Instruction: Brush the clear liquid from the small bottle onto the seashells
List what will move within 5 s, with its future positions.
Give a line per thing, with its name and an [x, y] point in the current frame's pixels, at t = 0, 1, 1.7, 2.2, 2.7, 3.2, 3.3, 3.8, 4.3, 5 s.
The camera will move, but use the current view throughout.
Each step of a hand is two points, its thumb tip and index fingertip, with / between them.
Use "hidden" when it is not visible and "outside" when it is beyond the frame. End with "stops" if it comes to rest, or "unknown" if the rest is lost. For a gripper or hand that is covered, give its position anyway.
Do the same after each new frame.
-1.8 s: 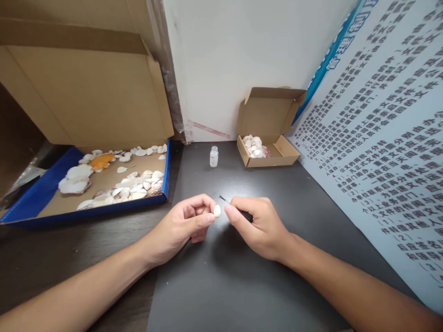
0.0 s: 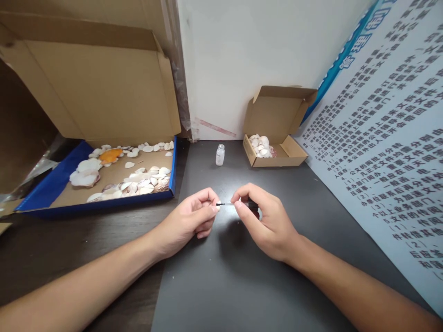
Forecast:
right hand: [239, 204]/[236, 208] [241, 202]/[238, 205] [241, 205]/[240, 208] [240, 212]/[238, 214] [241, 202]/[240, 204] [238, 213]/[237, 216] [239, 206]/[237, 208] [245, 204]/[241, 207] [243, 208]/[238, 212] [239, 211]/[230, 216]

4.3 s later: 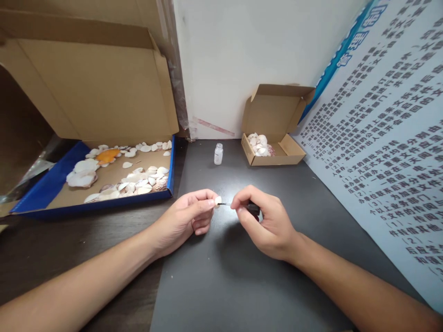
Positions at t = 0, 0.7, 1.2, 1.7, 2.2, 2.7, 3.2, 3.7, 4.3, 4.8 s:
small white seashell: [217, 201] [212, 198] [212, 199] [211, 198] [211, 198] [212, 198] [213, 195] [213, 194] [201, 187] [203, 185]
black bottle cap with brush applicator: [238, 207] [234, 209] [238, 202] [233, 209] [237, 201] [235, 203] [236, 196] [233, 199] [218, 198] [217, 198]
left hand: [220, 201]/[217, 208] [215, 202]/[211, 204] [214, 202]/[212, 202] [212, 203]/[208, 204] [213, 203]/[208, 203] [214, 201]/[211, 202] [218, 198]/[214, 201] [218, 194]/[216, 202] [202, 185]/[196, 193] [202, 184]/[200, 190]
right hand: [240, 207]/[236, 211] [237, 210]/[227, 216] [239, 206]/[231, 213] [236, 213]/[229, 218] [241, 212]/[235, 215] [239, 209]/[232, 213] [243, 207]/[232, 206] [241, 211]/[230, 211] [217, 208]/[216, 211] [213, 211]/[213, 214]

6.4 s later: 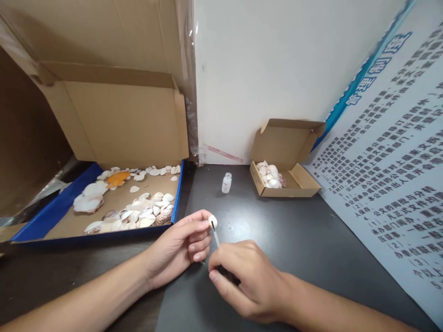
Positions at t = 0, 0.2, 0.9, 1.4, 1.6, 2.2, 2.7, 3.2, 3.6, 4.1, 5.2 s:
right hand: [214, 275]/[215, 281] [214, 271]/[214, 276] [213, 273]/[213, 276] [215, 275]/[215, 280] [215, 268]/[215, 273] [218, 268]/[216, 276] [216, 268]/[213, 273] [218, 273]/[217, 280] [216, 272]/[214, 277] [214, 273]/[211, 276] [224, 274]/[218, 273]

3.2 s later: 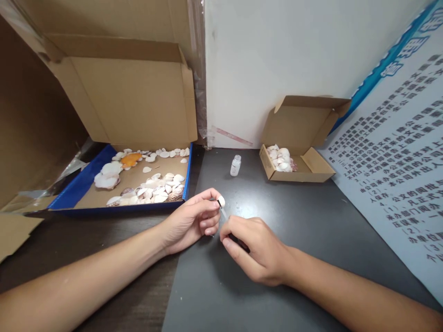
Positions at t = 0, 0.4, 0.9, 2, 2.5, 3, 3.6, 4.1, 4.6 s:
small white seashell: [221, 201] [221, 201] [222, 201] [220, 202] [218, 207] [219, 211] [220, 216] stops
black bottle cap with brush applicator: [228, 223] [228, 223] [231, 226] [230, 220] [230, 233] [227, 235] [233, 236] [232, 242] [232, 240]
left hand: [221, 205]/[216, 204] [221, 205]/[216, 204] [223, 205]/[218, 207] [220, 205]/[216, 207] [220, 211]/[215, 213] [218, 217]/[214, 216] [222, 219]/[217, 221] [218, 223]/[216, 225] [218, 223]/[216, 225]
right hand: [228, 244]/[226, 249] [226, 243]/[224, 247] [224, 244]/[221, 246] [233, 245]/[227, 244] [237, 262]/[232, 261] [242, 265]/[233, 266] [243, 268]/[238, 269] [243, 274]/[238, 275] [242, 272]/[237, 275]

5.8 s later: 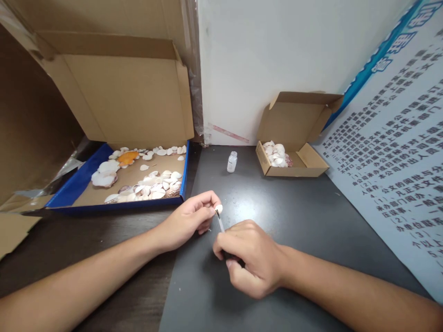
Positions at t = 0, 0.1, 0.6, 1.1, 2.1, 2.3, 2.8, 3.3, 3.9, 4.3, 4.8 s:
small white seashell: [219, 209] [219, 209] [217, 208] [216, 203] [215, 198] [215, 199] [215, 198] [218, 203] stops
black bottle cap with brush applicator: [224, 234] [224, 230] [228, 228] [222, 229] [225, 223] [224, 225] stops
left hand: [220, 208]/[216, 214] [220, 209]/[216, 213] [216, 210]/[215, 214] [218, 205]/[215, 206] [218, 201]/[208, 208] [217, 201]/[209, 207] [219, 201]/[208, 207] [219, 203]/[212, 208] stops
right hand: [234, 263]/[229, 263] [233, 260]/[228, 261] [234, 257]/[231, 259] [231, 259]/[225, 262] [232, 252]/[224, 255] [232, 256]/[226, 257] [229, 252]/[223, 255] [229, 254]/[223, 257] [230, 253]/[224, 256] [229, 255]/[226, 257] [231, 258]/[228, 261]

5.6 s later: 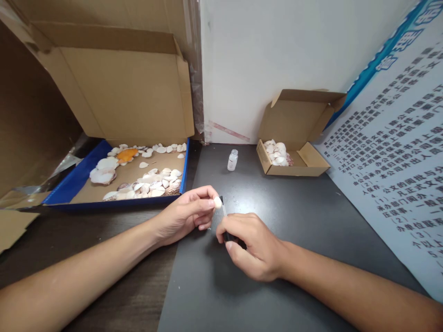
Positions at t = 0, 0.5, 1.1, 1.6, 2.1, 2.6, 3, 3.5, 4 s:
left hand: [220, 202]/[215, 207] [223, 208]/[218, 207] [220, 200]/[219, 205] [219, 199]/[217, 203] [220, 200]/[217, 204] [224, 209]/[218, 210] [226, 212]/[220, 213] [223, 205]/[217, 204] [223, 205]/[217, 206]

